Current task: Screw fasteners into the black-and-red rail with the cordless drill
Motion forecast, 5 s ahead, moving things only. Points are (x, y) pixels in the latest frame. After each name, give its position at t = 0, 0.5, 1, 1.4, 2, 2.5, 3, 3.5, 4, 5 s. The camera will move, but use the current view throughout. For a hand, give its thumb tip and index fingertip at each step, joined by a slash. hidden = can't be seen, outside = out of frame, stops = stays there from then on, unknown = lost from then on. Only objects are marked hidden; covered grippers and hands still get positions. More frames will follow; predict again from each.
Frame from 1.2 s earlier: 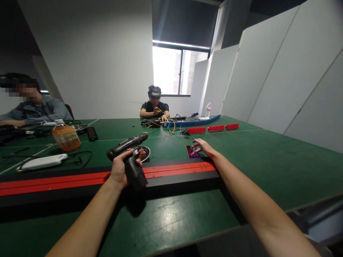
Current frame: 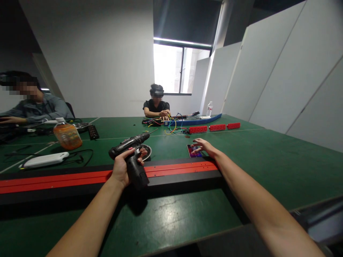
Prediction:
right hand: (195, 141)/(193, 141) (199, 138)/(196, 139) (202, 137)/(199, 139) (202, 137)/(199, 140) (202, 136)/(199, 140) (199, 138)/(198, 141) (201, 144)/(201, 147) (201, 144)/(200, 149) (196, 142)/(193, 142) (202, 150)/(200, 142)

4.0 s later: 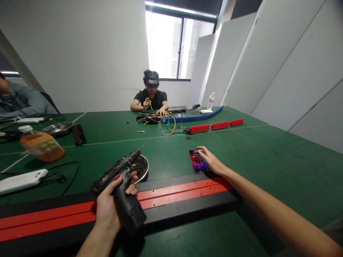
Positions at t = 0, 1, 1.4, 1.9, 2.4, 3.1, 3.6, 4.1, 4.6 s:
black cordless drill: (121, 186) (121, 186) (121, 186) (121, 185) (122, 186) (89, 205) (73, 212) (71, 214) (71, 217)
left hand: (125, 180)/(131, 172) (124, 179)/(132, 172) (124, 179)/(132, 173) (124, 179)/(132, 172) (124, 179)/(132, 172) (99, 196)/(109, 188) (79, 205)/(91, 195) stops
right hand: (200, 152)/(196, 150) (207, 163)/(204, 151) (204, 161)/(199, 150) (208, 152)/(202, 146) (210, 151)/(204, 146) (139, 173)/(141, 171) (138, 174)/(138, 171) (133, 172)/(138, 170) (130, 173)/(136, 172)

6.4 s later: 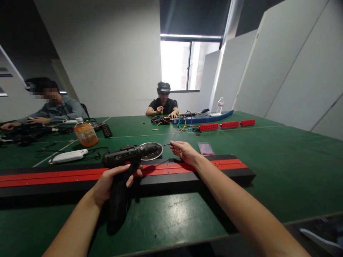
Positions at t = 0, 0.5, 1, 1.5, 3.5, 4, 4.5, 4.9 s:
black cordless drill: (123, 170) (123, 171) (117, 169) (110, 162) hidden (113, 148) (107, 144) (104, 147)
small dark screw: (170, 144) (171, 145) (170, 151) (167, 162) hidden hidden hidden hidden
left hand: (132, 166)/(141, 167) (132, 168)/(140, 169) (128, 166)/(134, 174) (122, 161)/(120, 172) unknown
right hand: (171, 142)/(172, 146) (170, 143)/(170, 147) (170, 151)/(170, 154) (169, 163)/(167, 164) (170, 158)/(168, 159) (169, 157)/(169, 160) (160, 151)/(160, 152) (150, 156)/(151, 155)

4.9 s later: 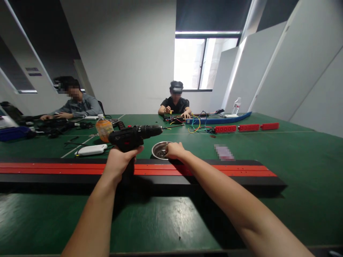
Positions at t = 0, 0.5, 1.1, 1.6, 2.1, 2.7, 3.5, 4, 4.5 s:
black cordless drill: (129, 144) (137, 151) (134, 148) (136, 149) (143, 156) (147, 159) (146, 159) (138, 152) (160, 134)
small dark screw: hidden hidden hidden hidden hidden (195, 143) (196, 146) (188, 166) (192, 166)
left hand: (143, 148)/(136, 150) (144, 147)/(142, 153) (137, 146)/(139, 149) (140, 149)/(142, 151) (150, 157)/(147, 158) (156, 160)/(151, 161) (154, 161)/(150, 164) (148, 160)/(143, 152) (163, 135)/(160, 129)
right hand: (166, 155)/(166, 154) (165, 153)/(166, 153) (165, 150)/(166, 151) (175, 149)/(173, 148) unknown

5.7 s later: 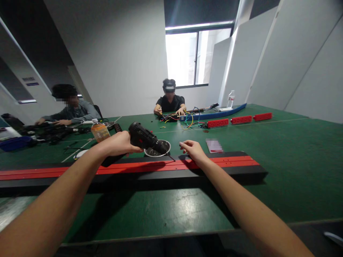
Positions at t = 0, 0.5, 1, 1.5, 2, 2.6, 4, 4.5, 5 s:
black cordless drill: (135, 141) (127, 155) (122, 155) (123, 155) (123, 155) (123, 157) (128, 161) stops
left hand: (142, 149)/(137, 146) (136, 155)/(134, 159) (129, 155)/(130, 158) (131, 156)/(131, 159) (130, 156)/(130, 158) (130, 157)/(130, 159) (135, 162)/(133, 165) stops
right hand: (179, 143)/(180, 147) (177, 147)/(179, 151) (162, 148)/(161, 148) (159, 153)/(158, 149) (159, 152)/(158, 148) (159, 147)/(159, 148) (176, 145)/(176, 147) stops

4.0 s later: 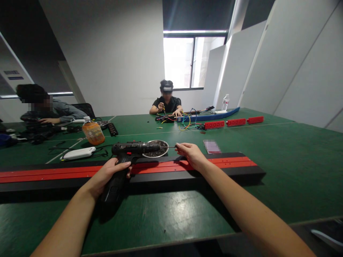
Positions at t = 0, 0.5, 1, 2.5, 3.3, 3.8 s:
black cordless drill: (124, 162) (123, 161) (124, 162) hidden (166, 124) (162, 125)
small dark screw: (176, 147) (176, 146) (176, 147) hidden (179, 163) (179, 162)

